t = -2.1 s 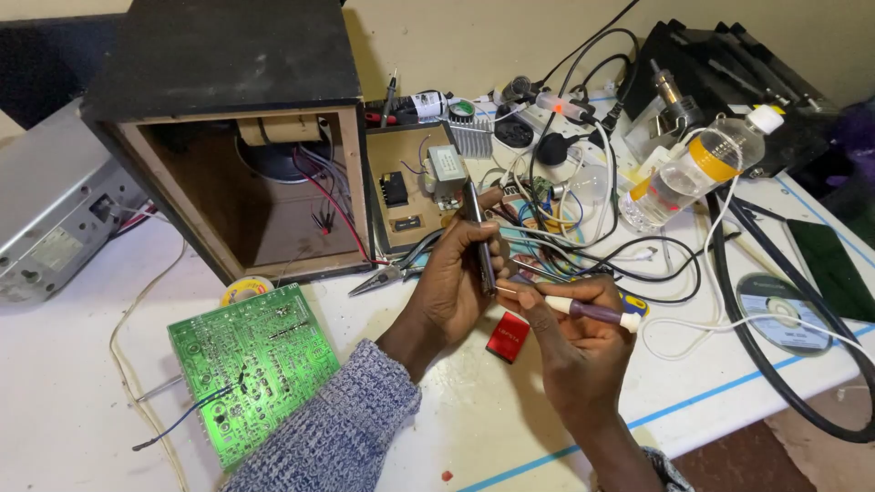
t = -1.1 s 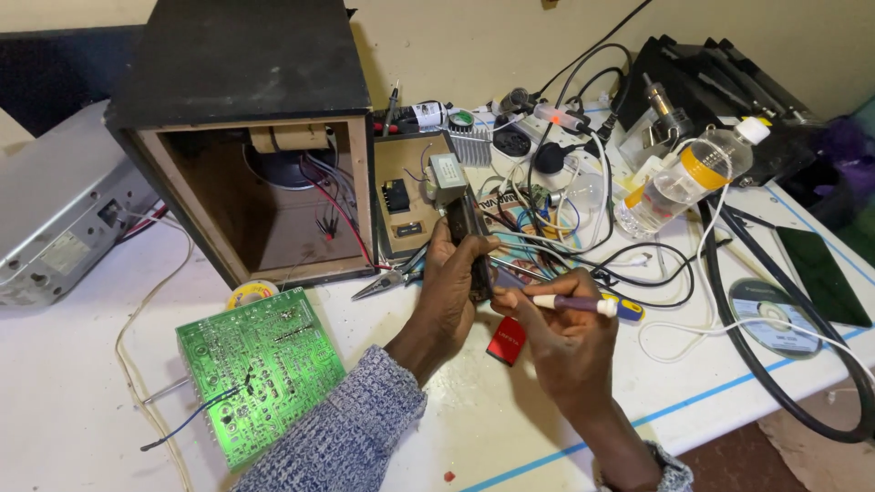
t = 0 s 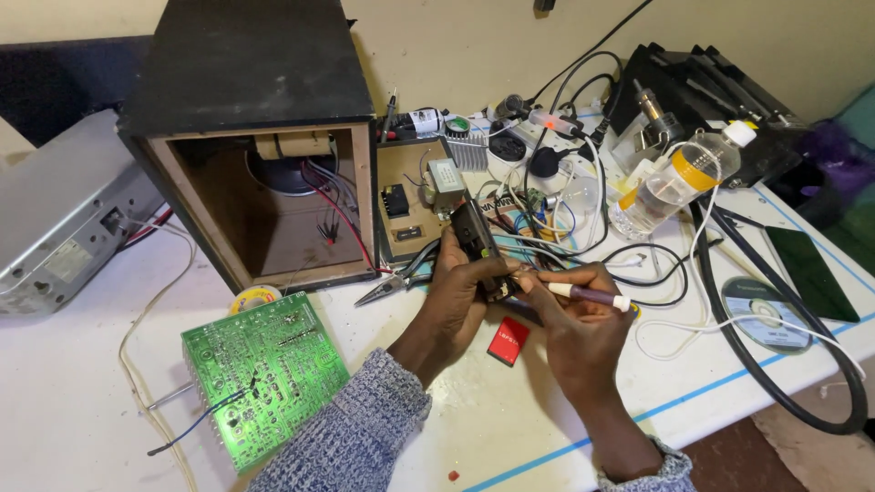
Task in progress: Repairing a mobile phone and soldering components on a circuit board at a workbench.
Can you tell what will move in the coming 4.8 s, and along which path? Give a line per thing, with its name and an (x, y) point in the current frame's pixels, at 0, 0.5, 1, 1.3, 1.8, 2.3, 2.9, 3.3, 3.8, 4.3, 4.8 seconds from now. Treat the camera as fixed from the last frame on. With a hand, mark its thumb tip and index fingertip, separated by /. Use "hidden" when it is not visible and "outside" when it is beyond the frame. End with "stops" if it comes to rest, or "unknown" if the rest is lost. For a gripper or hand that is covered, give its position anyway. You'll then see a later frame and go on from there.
black mobile phone: (481, 249) (490, 250) (493, 248) (490, 247) (493, 248) (493, 251) (495, 250) (470, 236) (464, 237) (464, 233) (474, 236)
purple and white precision screwdriver: (573, 291) (608, 304) (582, 260) (577, 251) (582, 252) (556, 253) (548, 262) (565, 259) (531, 297) (525, 304) (571, 270)
left hand: (522, 266)/(483, 228) (522, 273)/(501, 221) (527, 280)/(500, 231) (526, 275)/(499, 225) (532, 282)/(506, 230) (532, 283)/(503, 220) (528, 284)/(501, 206) (506, 257)/(481, 216) (491, 260)/(478, 205) (471, 253)/(474, 212) (461, 235)/(472, 209)
right hand: (532, 285)/(551, 282) (546, 281)/(566, 288) (533, 256)/(551, 258) (525, 244)/(544, 245) (528, 239)/(548, 241) (515, 233)/(536, 240) (514, 234)/(526, 240) (529, 242)/(534, 231) (490, 265)/(486, 242) (485, 279)/(485, 254) (568, 243)/(525, 236)

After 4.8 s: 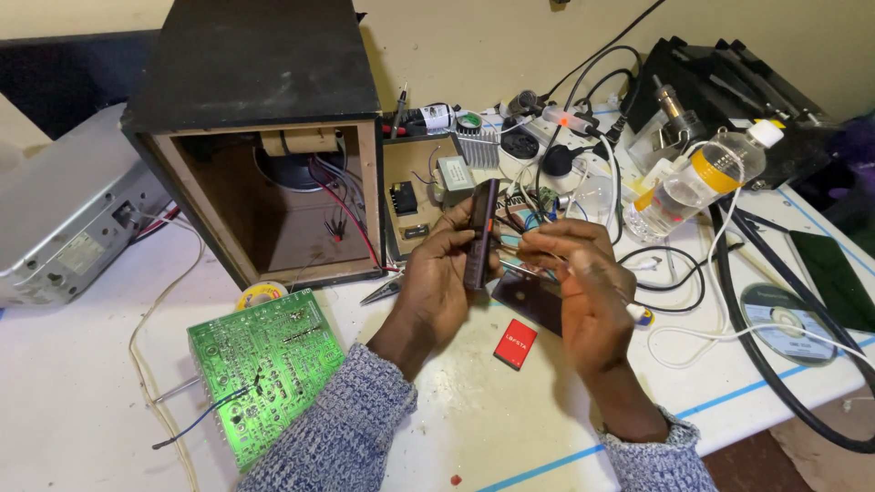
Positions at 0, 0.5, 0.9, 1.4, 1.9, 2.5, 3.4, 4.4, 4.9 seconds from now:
black mobile phone: (481, 235) (469, 243) (472, 244) (465, 241) (471, 245) stops
purple and white precision screwdriver: (581, 273) (561, 238) (559, 256) (557, 274) (552, 277) (536, 273) (543, 262) stops
left hand: (468, 234)/(481, 208) (444, 198)/(516, 198) (452, 198)/(524, 199) (441, 198)/(507, 194) (445, 196)/(521, 199) (453, 202)/(513, 205) (457, 222)/(498, 243) (449, 213)/(499, 238) (456, 219)/(500, 241)
right hand: (578, 246)/(534, 237) (556, 246)/(567, 236) (537, 257)/(552, 243) (524, 277)/(528, 259) (528, 277)/(523, 261) (518, 271)/(523, 264) (513, 278)/(525, 239) (525, 274)/(535, 245) (541, 267)/(555, 249)

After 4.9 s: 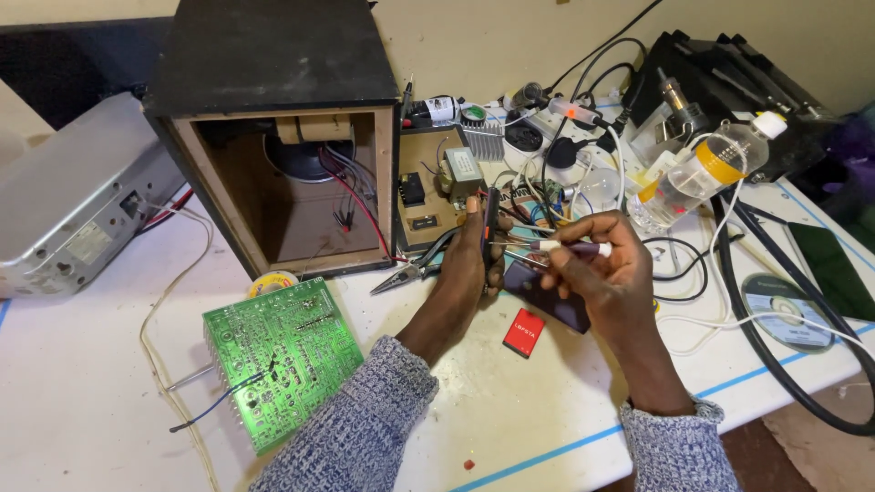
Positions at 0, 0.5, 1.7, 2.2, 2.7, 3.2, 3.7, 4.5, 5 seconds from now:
black mobile phone: (489, 235) (490, 235) (482, 235) (481, 236) (489, 235) (485, 234) (502, 231) (545, 255) (472, 235)
purple and white precision screwdriver: (555, 246) (554, 252) (545, 249) (547, 250) (547, 255) (562, 248) (610, 284) (649, 300) (556, 256)
purple phone front cover with keypad: hidden hidden hidden hidden hidden hidden hidden (547, 252) (475, 236)
left hand: (470, 208)/(512, 229) (468, 203)/(510, 232) (458, 197)/(506, 226) (456, 198)/(504, 226) (469, 208)/(509, 234) (462, 198)/(507, 225) (550, 263)/(525, 230) (593, 278)/(561, 248) (478, 205)/(477, 210)
right hand: (555, 254)/(569, 236) (563, 237)/(552, 246) (545, 249)/(543, 241) (542, 255)/(547, 240) (553, 243)/(542, 245) (552, 250)/(561, 238) (595, 281)/(606, 270) (626, 291)/(648, 290) (502, 261)/(522, 228)

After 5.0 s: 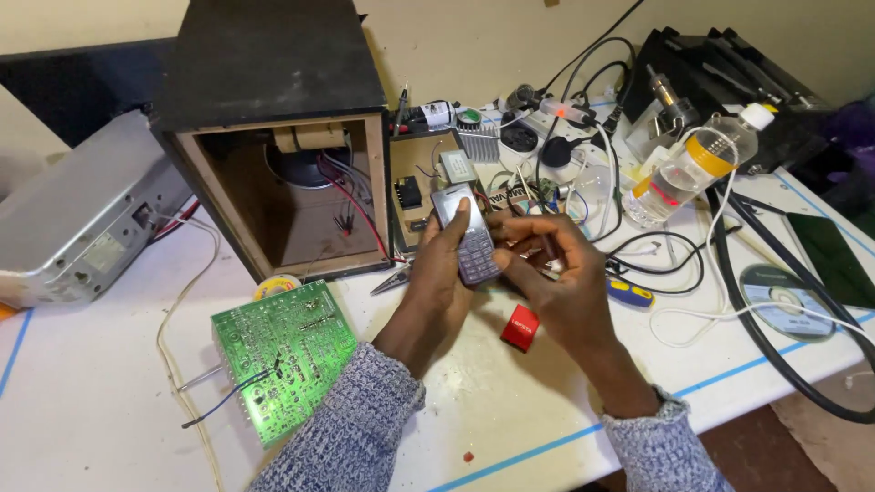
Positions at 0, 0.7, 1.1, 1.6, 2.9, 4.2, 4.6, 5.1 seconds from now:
black mobile phone: (463, 234) (464, 251) (438, 245) (440, 259) (452, 276) stops
purple and white precision screwdriver: (544, 251) (555, 252) (555, 263) (537, 276) (515, 250) (520, 258) (521, 264) (499, 266)
purple phone front cover with keypad: (466, 235) (487, 229) (505, 241) (498, 244) (490, 228) stops
left hand: (468, 205)/(468, 210) (426, 209)/(462, 216) (408, 212)/(453, 213) (449, 253)/(456, 230) (467, 275)/(454, 237) (457, 271)/(451, 237) (472, 290)/(451, 240) (461, 301)/(451, 262)
right hand: (492, 258)/(511, 225) (532, 251)/(527, 234) (531, 264)/(527, 249) (509, 272)/(514, 261) (475, 275)/(503, 252) (472, 273)/(501, 247) (481, 273)/(506, 248) (469, 279)/(483, 250)

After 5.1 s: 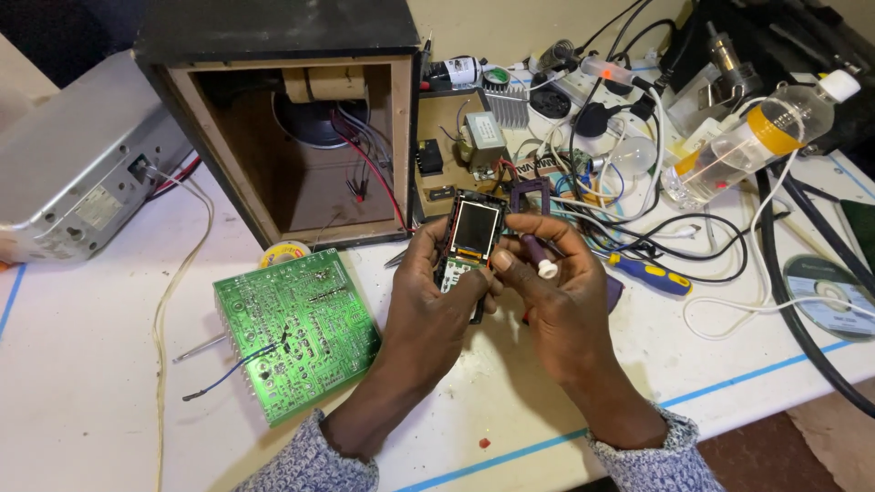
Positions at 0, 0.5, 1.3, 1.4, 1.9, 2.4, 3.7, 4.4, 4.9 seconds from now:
black mobile phone: (470, 253) (471, 255) (484, 254) (485, 256) (487, 255) (489, 257) (503, 255) (486, 243) (491, 246)
purple and white precision screwdriver: (530, 245) (536, 252) (567, 229) (571, 233) (574, 237) (573, 237) (632, 224) (638, 254) (632, 277)
left hand: (487, 282)/(477, 237) (492, 265)/(485, 231) (472, 242)/(498, 225) (477, 243)/(500, 223) (463, 241)/(492, 205) (461, 241)/(490, 210) (504, 279)/(485, 239) (474, 227)/(476, 205) (483, 233)/(480, 206)
right hand: (496, 257)/(513, 225) (505, 252)/(515, 229) (518, 251)/(541, 238) (521, 252)/(547, 240) (523, 256)/(555, 251) (525, 262)/(556, 257) (578, 242)/(620, 231) (622, 257)/(611, 233) (610, 278)/(622, 258)

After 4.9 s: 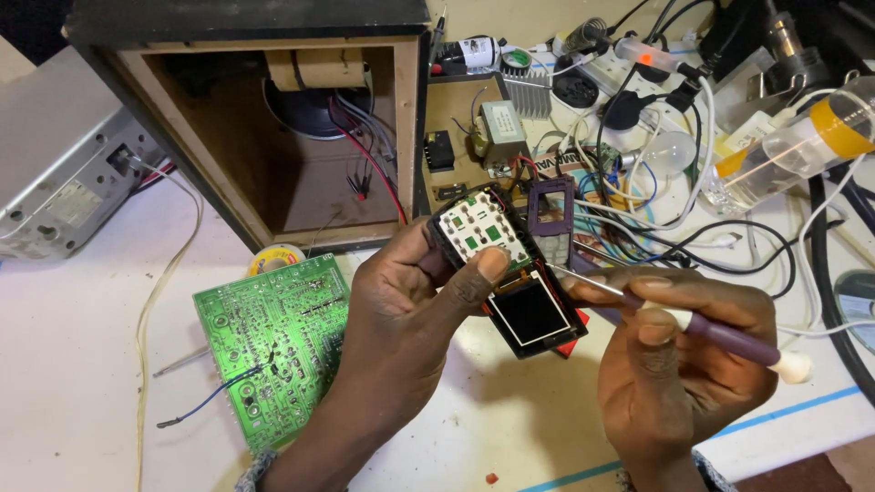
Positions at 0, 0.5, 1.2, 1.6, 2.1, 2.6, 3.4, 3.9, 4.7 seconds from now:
purple and white precision screwdriver: (684, 321) (677, 315) (654, 370) (668, 329) (662, 282) (642, 270) (678, 320) (671, 327) (675, 315)
left hand: (497, 258)/(494, 219) (500, 258)/(496, 220) (503, 260)/(498, 235) (501, 255)/(498, 234) (501, 257)/(496, 230) (505, 260)/(503, 231) (501, 257)/(495, 232) stops
right hand: (656, 324)/(668, 293) (646, 316)/(660, 285) (613, 341)/(626, 319) (632, 312)/(653, 297) (646, 278)/(633, 268) (649, 267)/(620, 262) (650, 315)/(658, 294) (637, 309)/(652, 295) (651, 308)/(651, 287)

